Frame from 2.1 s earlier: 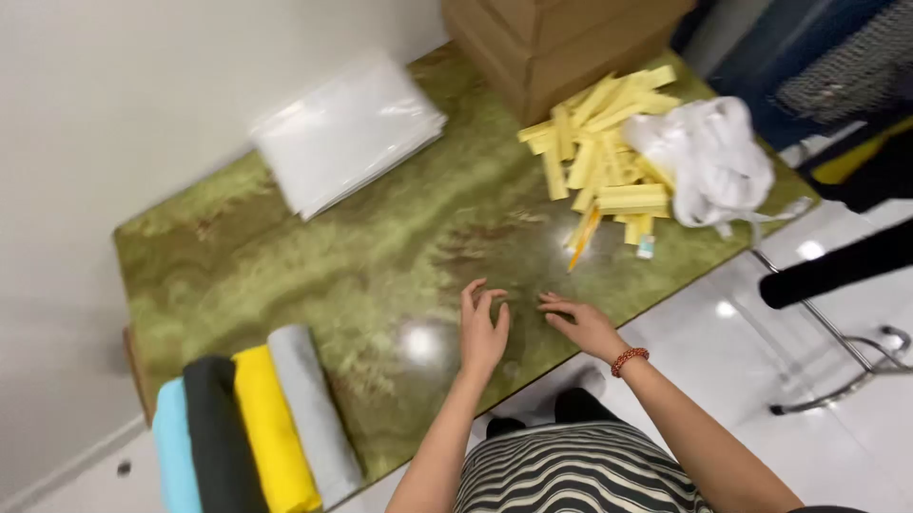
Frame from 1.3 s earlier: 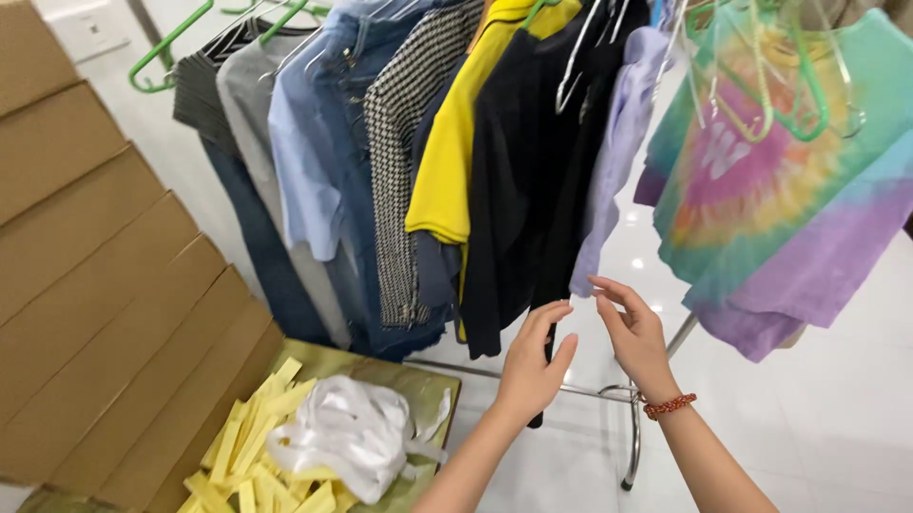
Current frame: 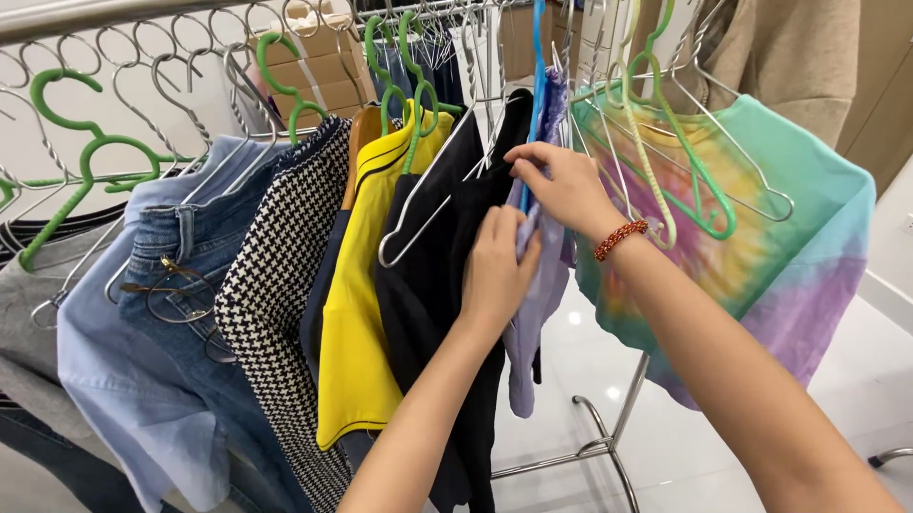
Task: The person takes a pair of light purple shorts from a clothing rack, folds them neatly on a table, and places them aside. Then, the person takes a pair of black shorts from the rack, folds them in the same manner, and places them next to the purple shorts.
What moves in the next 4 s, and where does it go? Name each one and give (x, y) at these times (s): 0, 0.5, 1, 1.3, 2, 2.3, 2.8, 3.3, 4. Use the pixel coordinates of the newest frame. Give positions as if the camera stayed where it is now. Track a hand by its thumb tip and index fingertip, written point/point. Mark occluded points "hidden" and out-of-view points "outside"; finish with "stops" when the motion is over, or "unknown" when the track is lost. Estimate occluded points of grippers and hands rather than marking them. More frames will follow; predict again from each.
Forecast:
light purple shorts: (539, 271) (532, 286) (533, 366) (539, 396) (559, 389) (583, 443) (592, 485) (641, 512) (674, 496)
blue plastic hanger: (535, 117) (538, 161) (568, 145) (559, 165) (532, 195) (532, 195) hidden hidden hidden
left hand: (537, 239)/(523, 230) (510, 266)/(500, 270) (506, 264)/(503, 262) (509, 260)/(506, 257) (550, 301)/(543, 294) (573, 343)/(569, 331) (609, 410)/(608, 409) outside/(568, 499) outside/(561, 512)
right hand: (520, 165)/(506, 159) (534, 142)/(511, 140) (604, 88)/(550, 89) (563, 140)/(532, 147) (609, 315)/(594, 283) (593, 347)/(584, 334) (644, 481)/(630, 440) (691, 441)/(672, 419) (712, 411)/(685, 378)

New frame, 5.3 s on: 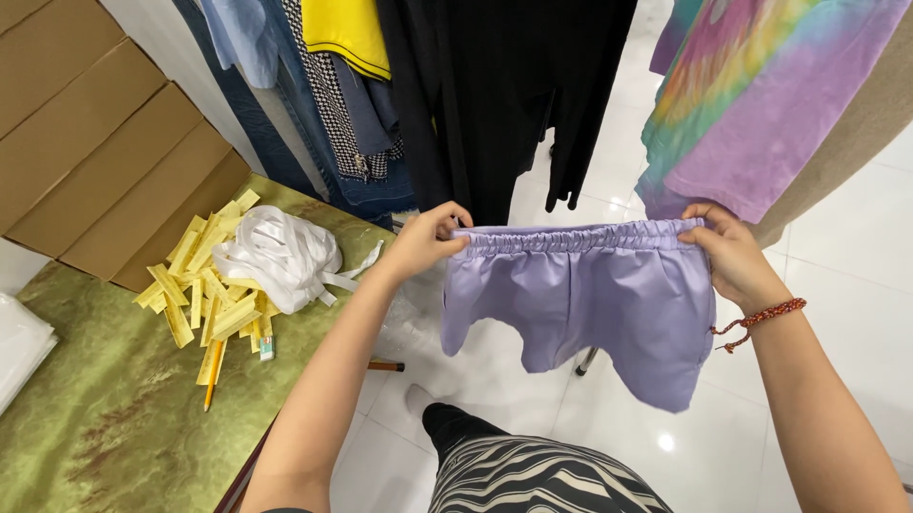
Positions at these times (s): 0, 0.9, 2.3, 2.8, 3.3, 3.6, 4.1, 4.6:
light purple shorts: (578, 296) (567, 262) (520, 332) (511, 314) (528, 309) (538, 319) (495, 338) (464, 327)
left hand: (464, 243)/(468, 231) (463, 320)/(509, 280) (495, 268)/(494, 254) (485, 256)/(480, 242) (496, 284)/(475, 258) (491, 282)/(479, 273) (524, 288)/(528, 264) (356, 337)/(377, 352)
right hand: (680, 236)/(684, 216) (598, 224)/(590, 195) (548, 303)/(532, 276) (518, 321)/(529, 285) (549, 271)/(554, 253) (555, 266)/(557, 238) (511, 310)/(525, 281) (503, 267)/(485, 268)

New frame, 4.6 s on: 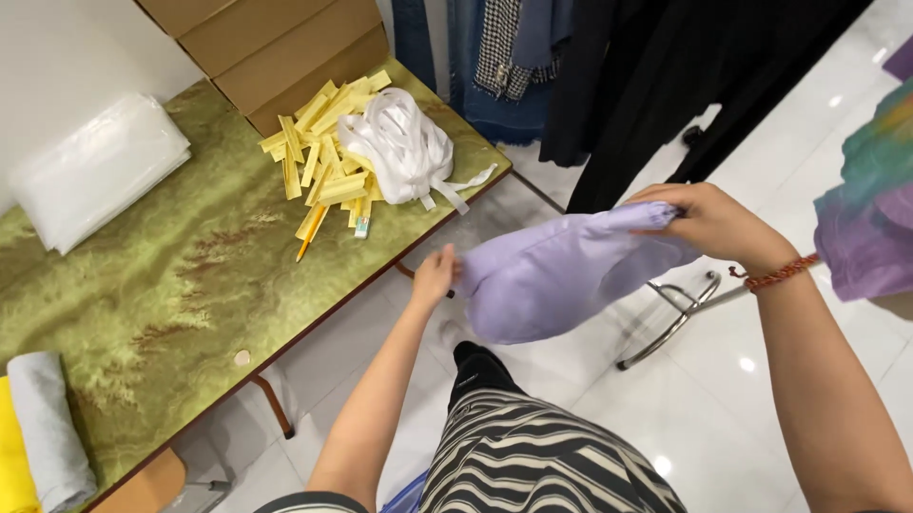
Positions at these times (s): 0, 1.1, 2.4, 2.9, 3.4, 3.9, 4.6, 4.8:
light purple shorts: (564, 271) (660, 229) (580, 244) (479, 263) (358, 297) (244, 286) (87, 223) (163, 266)
left hand: (449, 242)/(460, 264) (520, 236)/(511, 228) (464, 253)/(453, 241) (356, 324)/(353, 292) (271, 410)/(266, 412) (160, 393)/(152, 389) (46, 288)/(81, 295) (167, 316)/(166, 329)
right hand: (643, 224)/(621, 219) (758, 195)/(760, 185) (653, 191)/(640, 175) (496, 185)/(494, 174) (338, 236)/(355, 201) (208, 236)/(198, 224) (168, 279)/(119, 273) (195, 359)/(171, 336)

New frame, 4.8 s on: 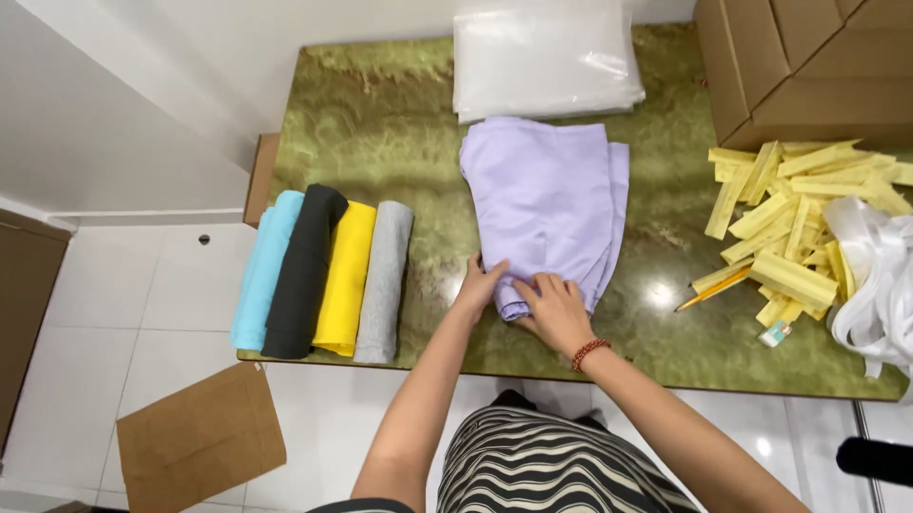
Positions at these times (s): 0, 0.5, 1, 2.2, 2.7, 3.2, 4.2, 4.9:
light purple shorts: (545, 211) (539, 224) (540, 230) (548, 246) (552, 237) (553, 227) (555, 225) (559, 236)
left hand: (513, 256)/(485, 251) (499, 271)/(480, 258) (511, 286)/(471, 252) (473, 145)/(479, 141) (502, 144)/(500, 130) (503, 131)/(505, 117) (488, 131)/(481, 132) (492, 152)/(487, 128)
right hand: (519, 321)/(516, 285) (590, 262)/(606, 259) (587, 279)/(590, 286) (605, 199)/(607, 194) (618, 187)/(627, 189) (633, 173)/(638, 172) (639, 172)/(648, 175) (638, 177)/(643, 184)

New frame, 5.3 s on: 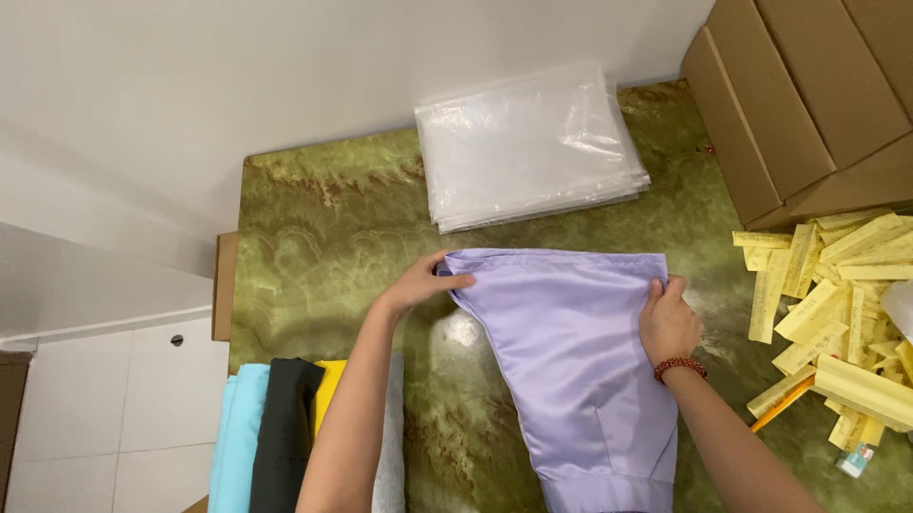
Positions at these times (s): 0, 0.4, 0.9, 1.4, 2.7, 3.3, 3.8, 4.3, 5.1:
light purple shorts: (573, 368) (572, 368) (576, 367) (572, 363) (569, 348) (576, 352) (571, 334) (572, 332) (583, 328)
left hand: (474, 285)/(468, 263) (457, 265)/(425, 247) (571, 324)/(551, 287) (540, 309)/(502, 273) (599, 492)/(584, 440) (556, 482)/(558, 445) (558, 407)/(540, 398) (521, 366)/(513, 358) (537, 307)/(532, 289)
right hand: (655, 284)/(664, 290) (655, 283)/(670, 278) (575, 306)/(579, 274) (606, 274)/(617, 247) (621, 471)/(621, 437) (628, 486)/(631, 444) (626, 408)/(629, 388) (541, 442)/(531, 384) (569, 436)/(555, 403)

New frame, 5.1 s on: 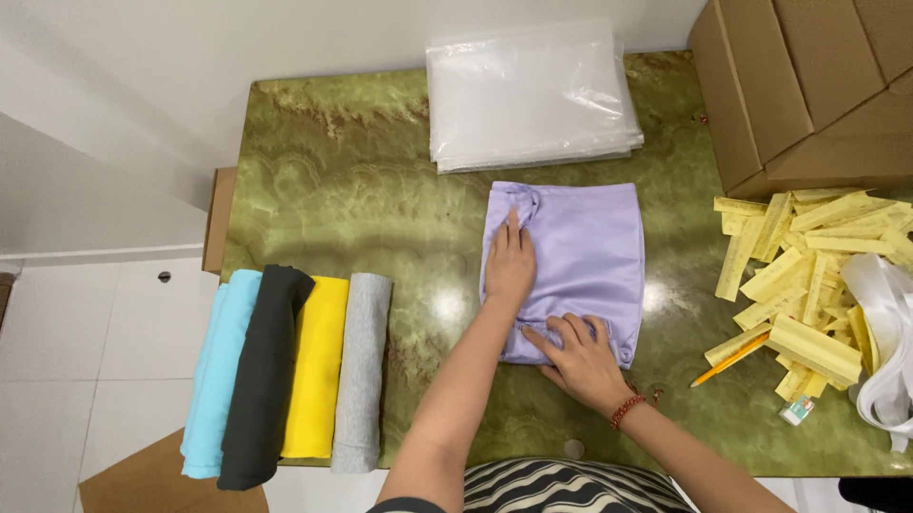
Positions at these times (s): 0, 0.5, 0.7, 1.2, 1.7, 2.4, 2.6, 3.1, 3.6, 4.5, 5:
light purple shorts: (566, 268) (568, 252) (564, 246) (567, 249) (566, 249) (571, 268) (571, 266) (564, 292) (571, 288) (738, 293) (734, 290)
left hand: (525, 246)/(523, 229) (551, 271)/(538, 250) (545, 298)/(534, 281) (529, 282)/(530, 253) (548, 313)/(531, 280) (513, 269)/(511, 260) (516, 267)/(513, 260) (524, 268)/(496, 254) (527, 251)/(494, 237) (566, 312)/(557, 275) (559, 323)/(556, 286)
right hand: (541, 366)/(532, 333) (545, 311)/(543, 300) (542, 295)/(546, 286) (574, 322)/(570, 287) (580, 292)/(585, 286) (595, 315)/(592, 278) (593, 299)/(592, 272) (594, 286)/(604, 276) (579, 328)/(571, 291) (705, 330)/(720, 295) (703, 330)/(718, 296)

